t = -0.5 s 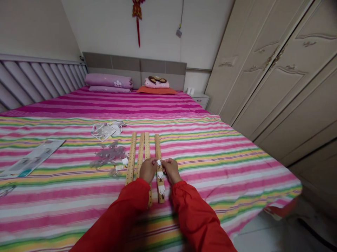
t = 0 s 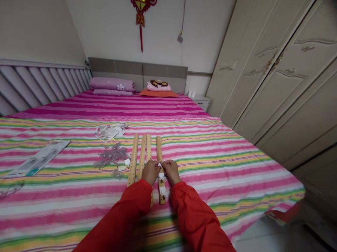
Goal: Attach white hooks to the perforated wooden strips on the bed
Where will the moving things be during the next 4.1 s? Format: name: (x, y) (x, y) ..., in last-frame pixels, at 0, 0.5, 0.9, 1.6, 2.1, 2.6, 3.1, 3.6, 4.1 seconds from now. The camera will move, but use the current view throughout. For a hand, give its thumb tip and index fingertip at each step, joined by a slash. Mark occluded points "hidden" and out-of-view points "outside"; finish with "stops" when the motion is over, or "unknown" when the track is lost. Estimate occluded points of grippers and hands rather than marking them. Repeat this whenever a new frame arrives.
white adhesive hook: (122, 168) (122, 168) (123, 168) (118, 158) (150, 161) (159, 161) (162, 160) (164, 154) (161, 152)
left hand: (158, 166)/(161, 164) (160, 168)/(162, 163) (126, 170)/(127, 165) (121, 156)/(120, 156) (149, 159)/(150, 161) (161, 161)/(160, 160) (161, 160)/(161, 160) (162, 154)/(159, 152) (161, 151)/(159, 152)

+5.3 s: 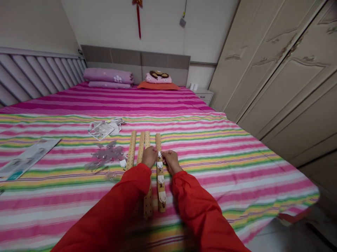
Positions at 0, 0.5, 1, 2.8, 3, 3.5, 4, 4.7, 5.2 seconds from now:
perforated wooden strip with white hooks: (160, 171) (160, 171) (160, 171) (160, 171) (160, 171) (160, 171) (160, 171) (161, 176) (160, 180)
white adhesive hook: (160, 165) (160, 165) (160, 165) (160, 165) (160, 165) (160, 165) (160, 165) (160, 172) (160, 180)
white adhesive hook: (160, 155) (159, 154) (159, 155) (159, 155) (159, 155) (159, 155) (159, 155) (159, 161) (159, 167)
white adhesive hook: (123, 163) (123, 163) (123, 163) (123, 163) (122, 162) (123, 164) (118, 165) (128, 181) (145, 186)
left hand: (157, 153)/(158, 153) (159, 155)/(159, 154) (161, 156)/(161, 158) (148, 158)/(154, 150) (123, 161)/(127, 158) (121, 166)/(124, 163) (116, 168)/(119, 166) (127, 183)/(124, 180) (146, 189)/(150, 184)
right hand: (160, 150)/(164, 154) (161, 151)/(164, 154) (160, 151)/(163, 155) (164, 149)/(164, 158) (164, 149)/(165, 159) (164, 150)/(165, 158) (159, 182)/(168, 170) (161, 204)/(172, 180) (158, 199)/(158, 188)

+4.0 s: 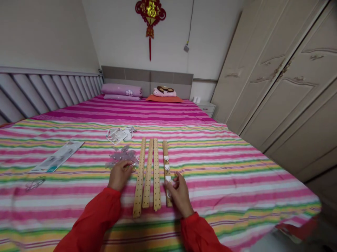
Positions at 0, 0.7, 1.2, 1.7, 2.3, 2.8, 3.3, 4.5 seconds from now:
perforated wooden strip with white hooks: (167, 172) (168, 177) (168, 179) (168, 183) stops
white adhesive hook: (167, 167) (168, 173) (169, 177) stops
white adhesive hook: (166, 158) (167, 163) (168, 167) stops
white adhesive hook: (134, 165) (143, 176) (158, 180) (169, 166) (167, 157) stops
left hand: (133, 166)/(134, 165) (144, 177)/(140, 175) (159, 181)/(162, 179) (169, 170)/(167, 164) (167, 156)/(166, 155) (164, 158)/(165, 156) (163, 156)/(166, 156) (158, 155)/(159, 154)
right hand: (168, 181)/(175, 171) (169, 201)/(179, 180) (169, 190)/(168, 182) (170, 170)/(168, 170) (168, 154)/(170, 156) stops

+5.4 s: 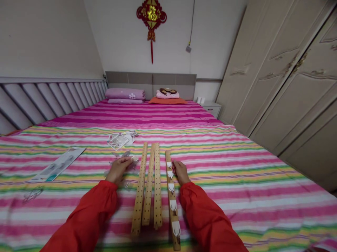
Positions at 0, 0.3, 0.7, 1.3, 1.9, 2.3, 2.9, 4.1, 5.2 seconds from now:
white adhesive hook: (135, 159) (148, 160) (165, 160) (170, 157) (169, 156) (168, 156) (168, 157) (168, 156) (168, 160)
left hand: (136, 159)/(134, 159) (148, 159)/(146, 162) (165, 160)/(164, 160) (171, 156)/(169, 155) (167, 154)/(166, 154) (166, 155)/(166, 154) (167, 155)/(167, 153) (164, 157)/(165, 152) (116, 189)/(119, 183)
right hand: (173, 159)/(174, 166) (171, 162)/(172, 163) (164, 163)/(164, 159) (172, 155)/(172, 156) stops

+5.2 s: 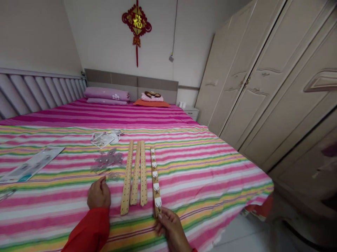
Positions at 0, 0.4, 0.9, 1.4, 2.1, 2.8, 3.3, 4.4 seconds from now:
perforated wooden strip with white hooks: (155, 179) (158, 178) (190, 169) (196, 170) stops
perforated wooden strip: (143, 172) (143, 172) (143, 172) (143, 172) (143, 172) (147, 178) (151, 178) (152, 177)
white adhesive hook: (155, 174) (157, 174) (189, 166) (196, 167) stops
white adhesive hook: (154, 165) (156, 164) (186, 157) (193, 158) stops
white adhesive hook: (153, 157) (154, 157) (184, 151) (191, 152) stops
white adhesive hook: (153, 150) (153, 150) (181, 145) (188, 147) stops
clear adhesive hook: (114, 176) (114, 176) (114, 176) (114, 176) (114, 176) (114, 176) (114, 176) (137, 200)
left hand: (104, 181)/(106, 176) (104, 181)/(107, 176) (104, 181)/(106, 177) (104, 182)/(107, 177) (104, 183)/(107, 178) (104, 182)/(107, 178) (108, 182)/(108, 174) (135, 198)/(131, 202)
right hand: (158, 213)/(155, 211) (166, 209)/(163, 207) (199, 201)/(198, 195) (202, 200)/(200, 194) (145, 196)/(145, 205) (151, 206)/(151, 217) (161, 204)/(156, 215) (155, 204)/(153, 204)

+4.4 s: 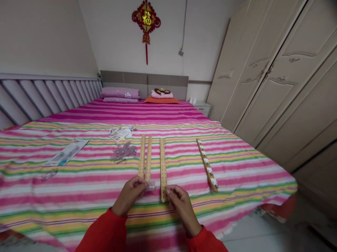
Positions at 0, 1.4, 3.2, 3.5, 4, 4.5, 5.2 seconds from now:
clear adhesive hook: (151, 186) (165, 190) stops
clear adhesive hook: hidden hidden hidden hidden (119, 160) (126, 165) (138, 173)
left hand: (149, 184)/(145, 187) (166, 183)/(166, 191) (164, 181)/(164, 191) (165, 179)/(164, 191) (156, 185)/(155, 195) unknown
right hand: (167, 190)/(165, 190) (169, 190)/(172, 197) (167, 186)/(169, 195) (165, 195)/(164, 192) (172, 190)/(170, 191) (169, 187)/(168, 191) (166, 184)/(165, 190)

